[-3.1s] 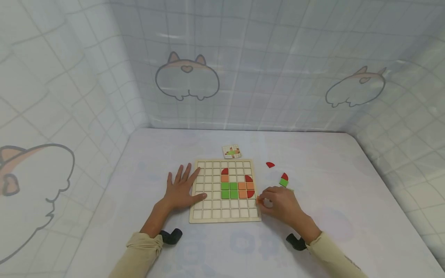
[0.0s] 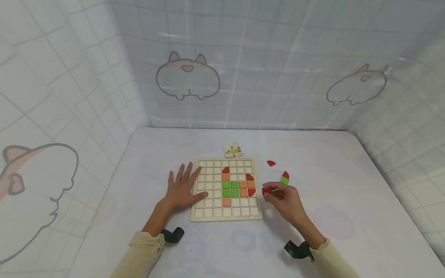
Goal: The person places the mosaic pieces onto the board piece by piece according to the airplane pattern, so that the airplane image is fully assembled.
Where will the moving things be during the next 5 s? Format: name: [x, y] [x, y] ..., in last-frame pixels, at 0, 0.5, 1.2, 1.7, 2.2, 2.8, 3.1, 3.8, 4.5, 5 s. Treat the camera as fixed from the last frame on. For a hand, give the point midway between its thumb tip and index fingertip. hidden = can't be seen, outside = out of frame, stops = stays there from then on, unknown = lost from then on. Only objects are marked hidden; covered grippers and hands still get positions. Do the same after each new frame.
red quarter-circle tile: [266, 191] [240, 199] [226, 210] stops
green square tile: [284, 180] [284, 180] [284, 180] [284, 180] [284, 180] [284, 180] [283, 181] [263, 181] [218, 183] [218, 186]
right hand: [259, 192] [234, 203] [219, 213] [219, 216] [219, 214] [274, 185] [277, 185] [257, 185] [211, 186] [213, 191]

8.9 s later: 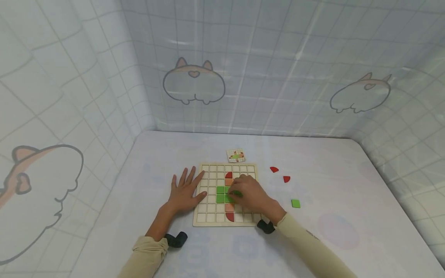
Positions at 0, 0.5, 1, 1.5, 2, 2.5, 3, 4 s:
red quarter-circle tile: [274, 169] [274, 169] [271, 171] [256, 168] [213, 185] [212, 190] stops
right hand: [223, 198] [263, 171] [264, 175] [248, 172] [204, 187] [203, 193] [211, 194] [287, 207]

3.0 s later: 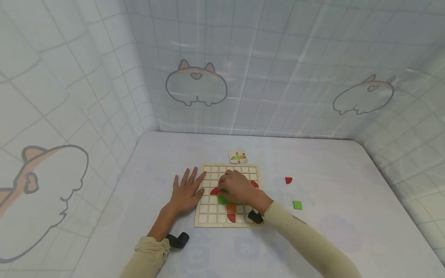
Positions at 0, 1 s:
right hand: [212, 196] [289, 209]

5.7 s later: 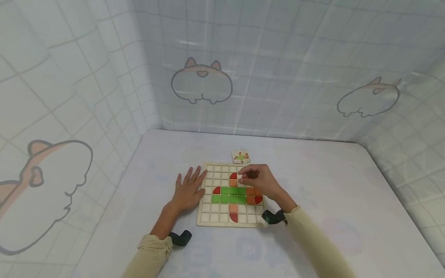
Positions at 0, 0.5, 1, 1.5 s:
red quarter-circle tile: [243, 175] [220, 176] [206, 198] [207, 199]
right hand: [233, 180] [211, 177] [199, 198] [200, 199]

